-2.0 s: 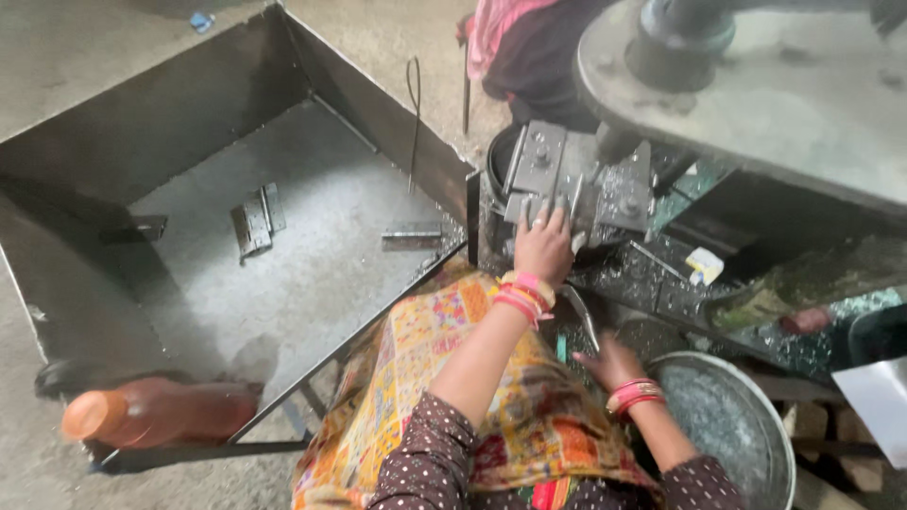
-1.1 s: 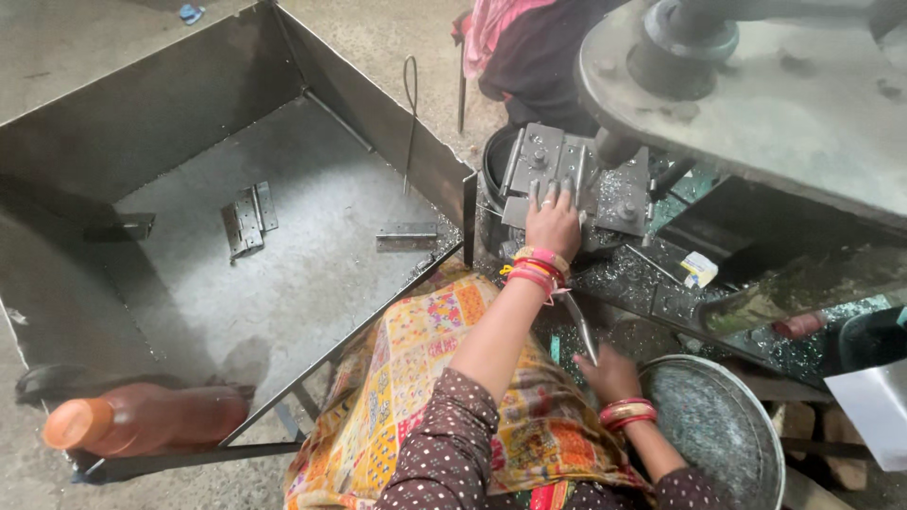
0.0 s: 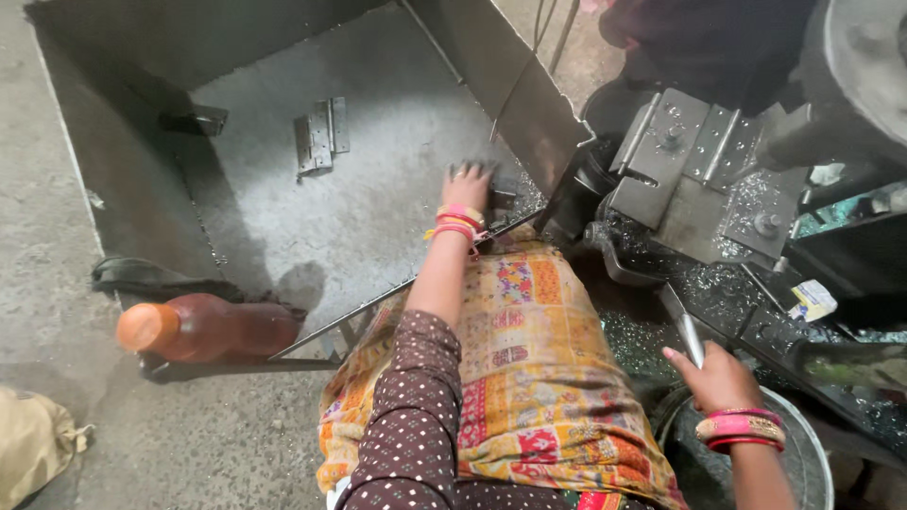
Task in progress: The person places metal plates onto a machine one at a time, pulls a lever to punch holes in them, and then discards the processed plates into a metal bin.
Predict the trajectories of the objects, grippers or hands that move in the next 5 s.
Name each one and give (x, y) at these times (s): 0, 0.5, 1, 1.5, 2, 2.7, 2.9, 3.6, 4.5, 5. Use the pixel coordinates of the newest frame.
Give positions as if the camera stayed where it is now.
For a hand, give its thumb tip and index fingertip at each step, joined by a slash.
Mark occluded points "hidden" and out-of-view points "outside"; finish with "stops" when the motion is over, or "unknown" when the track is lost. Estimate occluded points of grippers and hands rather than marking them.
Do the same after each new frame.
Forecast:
metal machine lever: (687, 331) (697, 330) (698, 332) (674, 335) (664, 337) (643, 346) (645, 341) (668, 325) (649, 343) (687, 347)
steel hinge plate: (490, 197) (431, 213) (427, 227) (454, 221) (695, 231) (698, 223) (699, 214) (703, 193) (715, 159) (700, 270)
left hand: (480, 185)/(490, 167) (432, 222)/(427, 214) (417, 200)/(406, 193) (443, 208)/(451, 190) (670, 254)/(650, 214) (662, 261)/(662, 246) (659, 260)/(660, 245) (678, 229)/(675, 210) (676, 206)/(680, 195) (660, 291)/(668, 276)
right hand: (665, 351)/(694, 369) (673, 349)/(698, 351) (677, 349)/(704, 358) (656, 351)/(680, 359) (646, 354)/(671, 365) (626, 368)/(644, 378) (625, 370)/(649, 378) (645, 357)/(676, 358) (632, 368)/(650, 376) (711, 333)/(728, 332)

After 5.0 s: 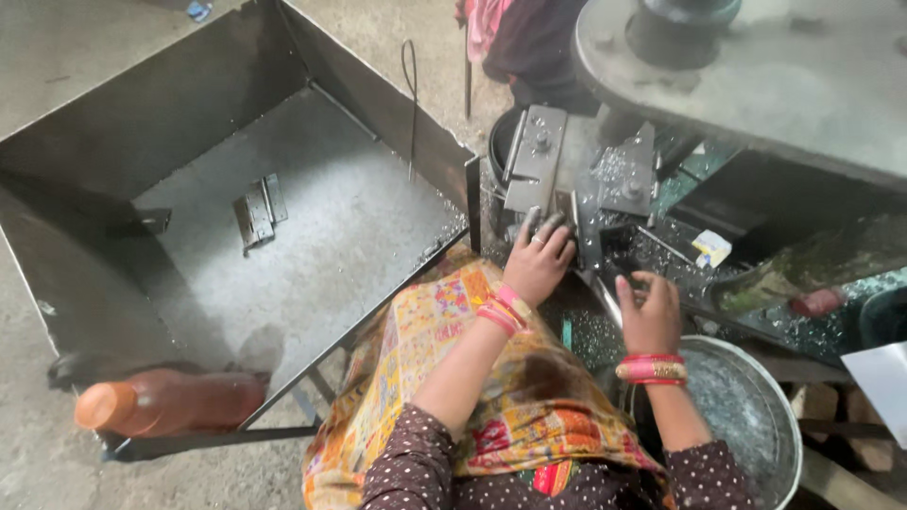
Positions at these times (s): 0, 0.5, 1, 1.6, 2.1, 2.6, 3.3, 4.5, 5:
metal machine lever: (608, 300) (604, 300) (600, 300) (601, 305) (601, 301) (608, 302) (632, 288) hidden hidden
steel hinge plate: (577, 227) (542, 183) (575, 189) (575, 171) (578, 160) (583, 148) (583, 132) stops
steel hinge plate: (142, 222) (142, 222) (142, 222) (142, 222) (142, 222) (142, 222) (142, 222) (142, 222) (182, 200)
left hand: (566, 256)/(568, 242) (570, 203)/(571, 183) (579, 227)/(568, 198) (583, 205)/(564, 184) (575, 200)/(572, 185) (574, 192)/(574, 178) (414, 223)/(403, 206) (258, 194)/(248, 186) (235, 212)/(216, 201)
right hand: (621, 282)/(638, 279) (619, 280)/(630, 281) (606, 290)/(620, 290) (586, 329)/(612, 324) (586, 329)/(615, 323) (591, 328)/(621, 324) (620, 300)/(648, 311) unknown

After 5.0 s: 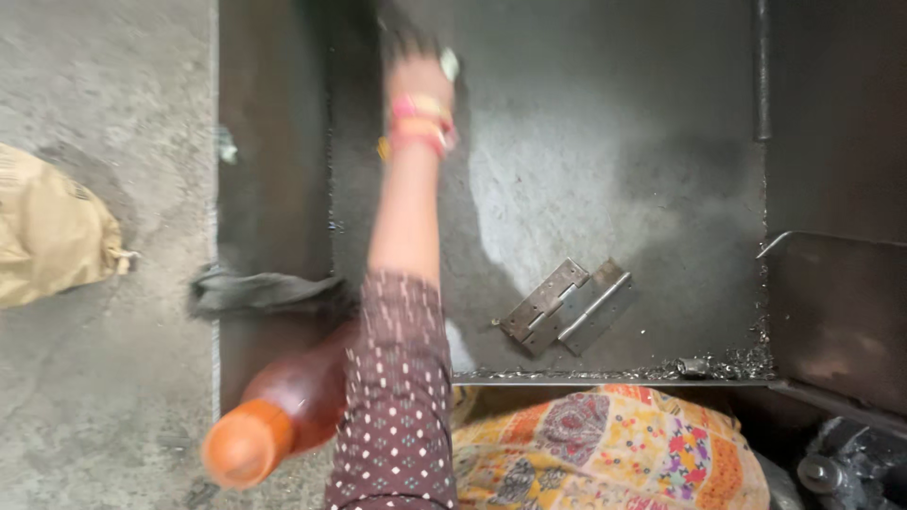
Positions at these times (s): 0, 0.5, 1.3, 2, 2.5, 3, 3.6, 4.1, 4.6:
steel hinge plate: (405, 31) (517, 267) (531, 351) outside outside outside outside outside outside
left hand: (437, 65)/(424, 30) (555, 290)/(549, 271) (487, 255)/(501, 232) outside outside/(883, 491) outside/(885, 491) (901, 480)/outside (896, 467)/outside outside

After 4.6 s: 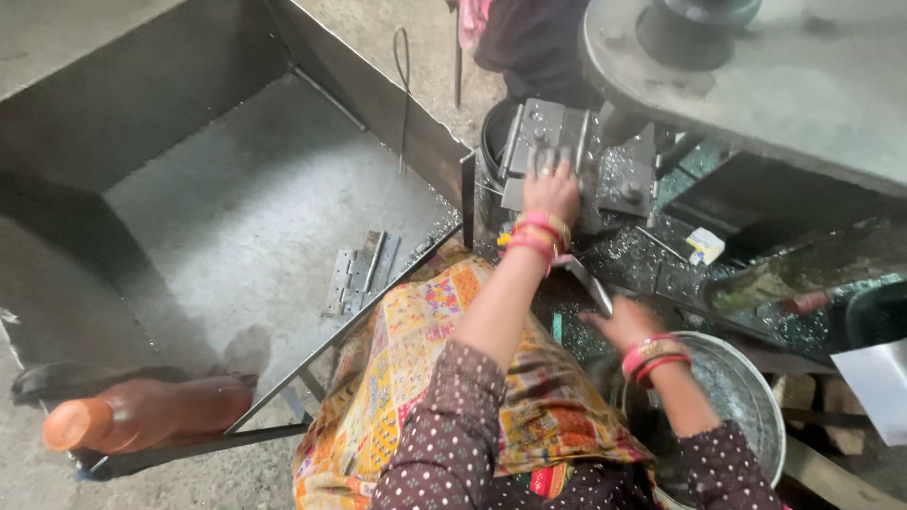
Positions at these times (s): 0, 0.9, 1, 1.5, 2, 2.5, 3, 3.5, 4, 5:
metal machine lever: (598, 293) (601, 290) (600, 294) (597, 295) (594, 292) (589, 303) (585, 312) (586, 311) (590, 312) (590, 322)
steel hinge plate: (580, 143) (584, 211) (584, 212) (540, 186) (578, 193) (576, 187) (576, 184) (576, 165) (581, 156) (586, 140)
left hand: (567, 190)/(569, 180) (569, 250)/(573, 219) (571, 247)/(574, 229) (579, 208)/(576, 195) (584, 230)/(568, 214) (567, 220)/(564, 194) (567, 226)/(562, 207) (568, 210)/(563, 199) (573, 203)/(571, 193) (573, 185)/(573, 174)
right hand: (584, 326)/(615, 322) (610, 288)/(637, 277) (611, 287)/(637, 277) (608, 287)/(629, 280) (603, 291)/(622, 283) (574, 337)/(605, 315) (578, 337)/(598, 331) (575, 337)/(593, 334) (578, 331)/(600, 327) (583, 344)/(603, 349)

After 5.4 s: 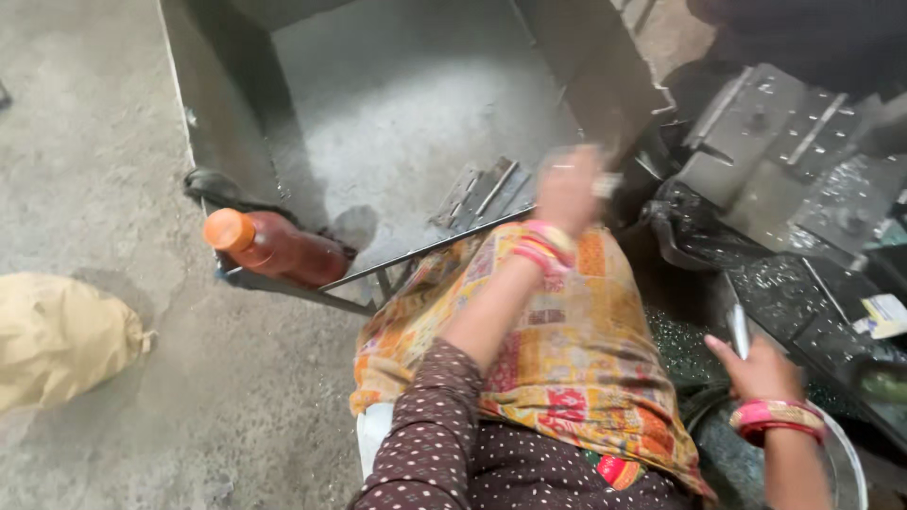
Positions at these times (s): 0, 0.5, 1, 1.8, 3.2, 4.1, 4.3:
metal machine lever: (737, 324) (747, 328) (737, 325) (711, 329) (720, 320) (700, 344) (722, 324)
steel hinge plate: (461, 197) (465, 176) (443, 209) (782, 223) (793, 176) (804, 152) (784, 182)
left hand: (589, 183)/(591, 154) (482, 166)/(486, 158) (436, 202)/(449, 194) (732, 254)/(736, 229) (749, 214)/(751, 195) (757, 189)/(749, 181) (729, 236)/(733, 222)
right hand: (709, 339)/(741, 363) (719, 342)/(745, 348) (709, 337)/(739, 359) (688, 347)/(714, 358) (696, 345)/(726, 356) (681, 357)/(710, 367) (731, 329)/(765, 331)

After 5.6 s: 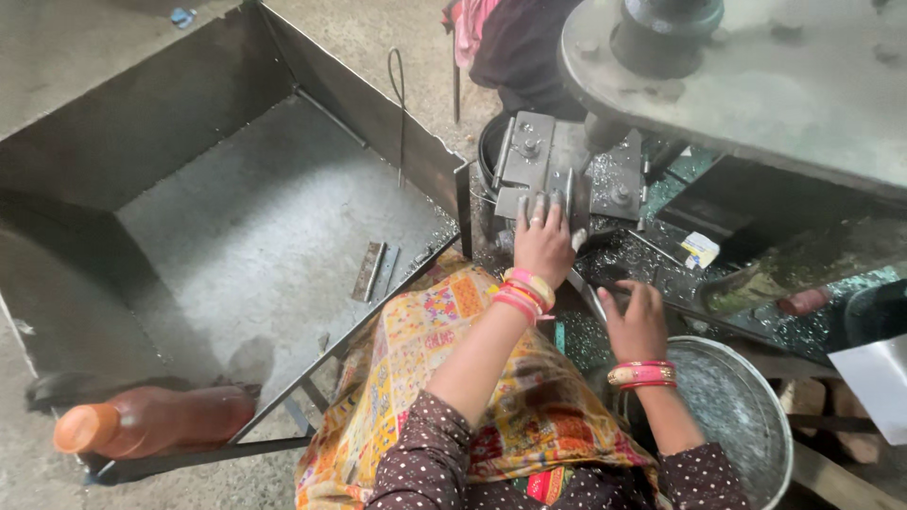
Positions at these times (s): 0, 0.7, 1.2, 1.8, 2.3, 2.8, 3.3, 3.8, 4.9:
metal machine lever: (592, 300) (594, 304) (595, 295) (591, 316) (610, 295) (618, 292) (616, 292) (608, 301) (597, 308)
steel hinge plate: (570, 194) (569, 171) (572, 161) (574, 146) (577, 136) stops
steel hinge plate: (374, 272) (374, 272) (374, 272) (374, 272) (371, 261) (378, 241) (372, 253) (366, 289) (472, 208)
left hand: (578, 233)/(559, 204) (571, 203)/(559, 184) (571, 200)/(564, 185) (567, 188)/(566, 180) (405, 215)/(408, 217) (391, 236)/(388, 234) (361, 229)/(355, 221) (348, 287)/(359, 262) (448, 204)/(437, 198)
right hand: (601, 292)/(623, 284) (582, 325)/(607, 321) (583, 321)/(611, 318) (581, 340)/(605, 340) (596, 316)/(624, 322) (602, 311)/(629, 316) (601, 312)/(626, 313) (597, 321)/(624, 326) (587, 328)/(611, 331)

